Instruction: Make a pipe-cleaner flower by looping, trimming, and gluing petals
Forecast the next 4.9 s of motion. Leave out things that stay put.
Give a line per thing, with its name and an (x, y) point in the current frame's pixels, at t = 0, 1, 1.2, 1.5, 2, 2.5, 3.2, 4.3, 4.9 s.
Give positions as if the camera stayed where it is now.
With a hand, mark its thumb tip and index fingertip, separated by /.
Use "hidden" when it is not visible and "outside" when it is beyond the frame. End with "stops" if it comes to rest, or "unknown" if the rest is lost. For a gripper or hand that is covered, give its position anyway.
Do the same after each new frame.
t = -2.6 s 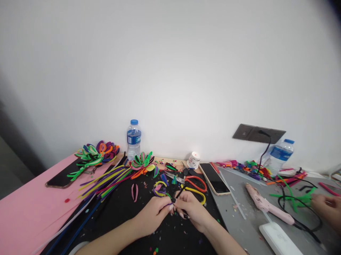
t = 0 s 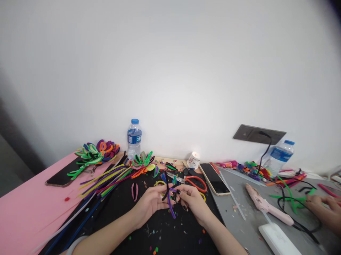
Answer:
purple and black pipe-cleaner petal: (169, 196) (170, 211) (171, 210) (169, 201) (173, 207) (172, 204) (169, 197) (169, 192) (168, 191)
left hand: (165, 194)/(172, 185) (175, 203)/(172, 210) (173, 200)/(166, 209) (169, 192)/(163, 202) (175, 204)/(169, 210) (174, 201)/(167, 209) (170, 193)/(165, 202) (168, 189)/(162, 201) (167, 189)/(162, 200)
right hand: (177, 191)/(173, 192) (178, 191)/(177, 195) (178, 190)/(176, 191) (175, 196)/(179, 204) (179, 189)/(182, 199) (183, 184)/(186, 194) (181, 190)/(184, 198) (183, 190)/(181, 194) (182, 189)/(183, 197)

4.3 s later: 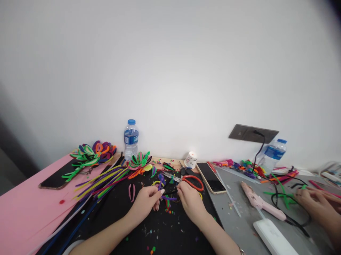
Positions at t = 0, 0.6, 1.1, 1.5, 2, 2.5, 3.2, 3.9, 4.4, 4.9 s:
purple and black pipe-cleaner petal: (166, 192) (165, 191) (168, 193) (162, 185) (166, 192) (170, 195) (171, 193) (173, 192) (173, 192) (172, 188)
left hand: (165, 189)/(159, 201) (164, 189)/(159, 200) (167, 191)/(161, 202) (160, 183)/(158, 194) (167, 193)/(163, 205) (168, 199)/(162, 215) (169, 201)/(169, 199) (167, 199)/(172, 192) (169, 198)/(173, 200) (168, 197)/(171, 194)
right hand: (180, 189)/(178, 194) (179, 189)/(180, 196) (179, 184)/(182, 192) (172, 190)/(175, 186) (171, 193)/(170, 200) (171, 192)/(172, 200) (174, 189)/(174, 196) (172, 192)/(172, 197) (172, 192)/(174, 195) (171, 195)/(172, 192)

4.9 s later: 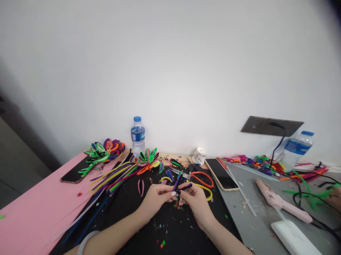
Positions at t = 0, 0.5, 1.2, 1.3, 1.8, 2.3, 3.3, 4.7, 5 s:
purple and black pipe-cleaner petal: (180, 185) (177, 185) (173, 185) (174, 185) (178, 188) (179, 190) (175, 192) (178, 194) (179, 192)
left hand: (176, 193)/(179, 190) (175, 191)/(175, 196) (171, 186)/(174, 189) (172, 187)/(174, 190) (177, 194)/(176, 203) (176, 197)/(177, 208) (171, 192)/(173, 201) (174, 198)/(176, 203) (174, 195)/(177, 199)
right hand: (179, 191)/(180, 189) (180, 191)/(179, 191) (179, 192)/(178, 190) (180, 191)/(179, 188) (179, 188)/(180, 191) (178, 191)/(179, 194) (178, 194)/(176, 194) (178, 189)/(182, 194) (181, 186)/(183, 193)

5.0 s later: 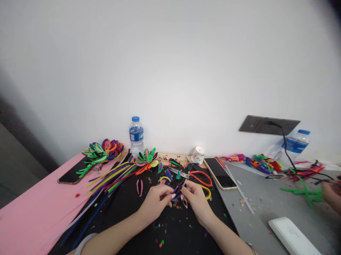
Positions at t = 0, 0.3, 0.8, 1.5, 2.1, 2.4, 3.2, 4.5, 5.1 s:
purple and black pipe-cleaner petal: (177, 191) (178, 190) (177, 191) (177, 195) (176, 189) (176, 189) (176, 186) (175, 198) (176, 200)
left hand: (173, 195)/(176, 198) (172, 194)/(176, 196) (172, 195)/(175, 200) (173, 197)/(173, 206) (174, 194)/(177, 185) (173, 193)/(175, 186) (170, 186)/(172, 182) (177, 199)/(178, 209) (177, 200)/(172, 213)

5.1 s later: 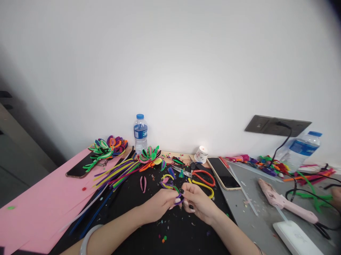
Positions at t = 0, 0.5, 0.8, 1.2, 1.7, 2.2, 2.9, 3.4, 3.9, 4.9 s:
left hand: (180, 198)/(175, 210) (177, 192)/(181, 210) (178, 199)/(180, 208) (181, 205)/(181, 211) (183, 207)/(177, 215) (182, 205)/(184, 220) (182, 209)/(175, 224) (180, 214)/(173, 227) (180, 208)/(172, 218) (181, 194)/(179, 203)
right hand: (182, 190)/(186, 196) (182, 192)/(185, 196) (184, 192)/(185, 194) (183, 192)/(181, 187) (179, 195)/(181, 208) (181, 193)/(188, 207) (180, 195)/(184, 206) (176, 201)/(177, 207) (181, 188)/(189, 203) (179, 192)/(183, 199)

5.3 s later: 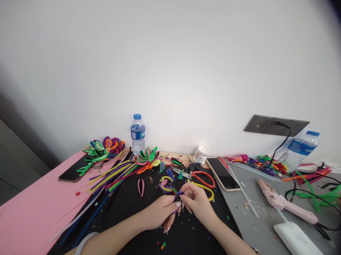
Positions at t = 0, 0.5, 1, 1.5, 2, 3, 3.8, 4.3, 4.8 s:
purple and black pipe-cleaner petal: (177, 200) (175, 208) (176, 204) (176, 203) (174, 214) (175, 210) (178, 205) (178, 199) (181, 200)
left hand: (182, 201)/(180, 213) (183, 207)/(182, 212) (181, 202)/(180, 211) (179, 196)/(177, 209) (183, 206)/(180, 215) (177, 203)/(174, 218) (177, 203)/(175, 215) (176, 200)/(178, 208) (182, 200)/(178, 210)
right hand: (179, 196)/(182, 195) (179, 198)/(181, 203) (178, 199)/(184, 205) (178, 194)/(181, 197) (179, 201)/(181, 206) (180, 197)/(184, 208) (181, 196)/(183, 207) (181, 193)/(186, 203) (184, 198)/(186, 209)

